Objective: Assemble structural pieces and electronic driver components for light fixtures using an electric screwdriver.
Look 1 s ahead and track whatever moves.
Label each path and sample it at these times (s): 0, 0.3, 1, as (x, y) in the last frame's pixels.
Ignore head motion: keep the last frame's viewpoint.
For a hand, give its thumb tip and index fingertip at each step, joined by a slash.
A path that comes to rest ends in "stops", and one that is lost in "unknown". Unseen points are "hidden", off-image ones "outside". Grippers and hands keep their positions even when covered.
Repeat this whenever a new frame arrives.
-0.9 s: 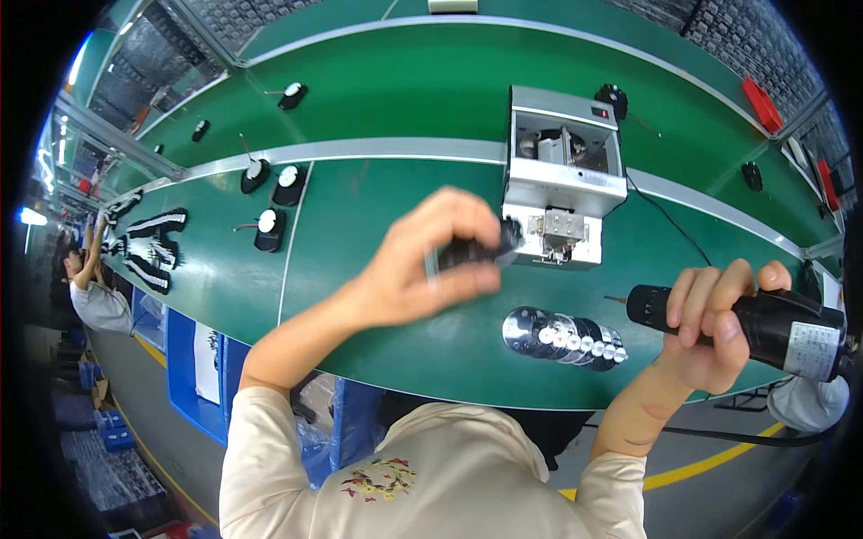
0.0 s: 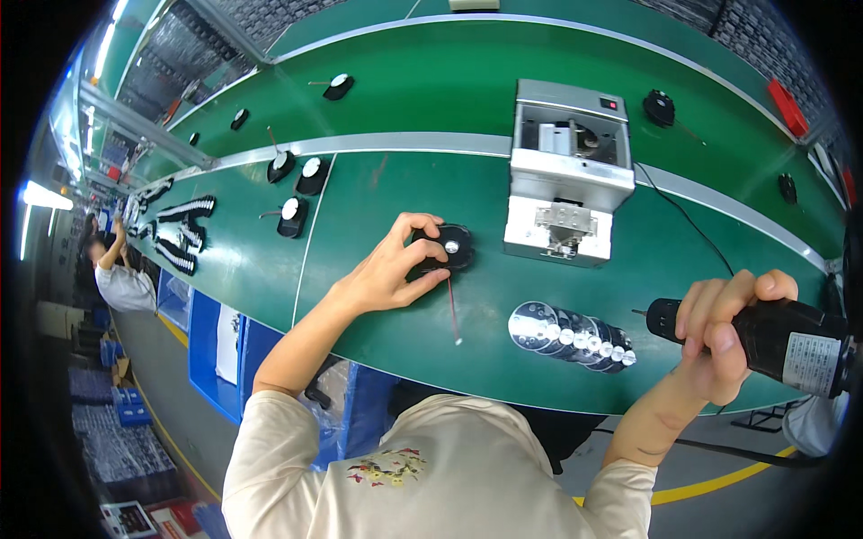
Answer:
black electric screwdriver: (758, 337) (741, 310) (739, 302)
black light fixture housing with wire: (442, 249) (376, 201) hidden
black light fixture housing with white disc: (338, 86) (338, 86) (358, 80)
left hand: (444, 276)/(441, 259) (389, 220)/(378, 202) (369, 91)/(356, 84)
right hand: (719, 333)/(769, 268) (706, 307)/(748, 245) (699, 298)/(738, 254)

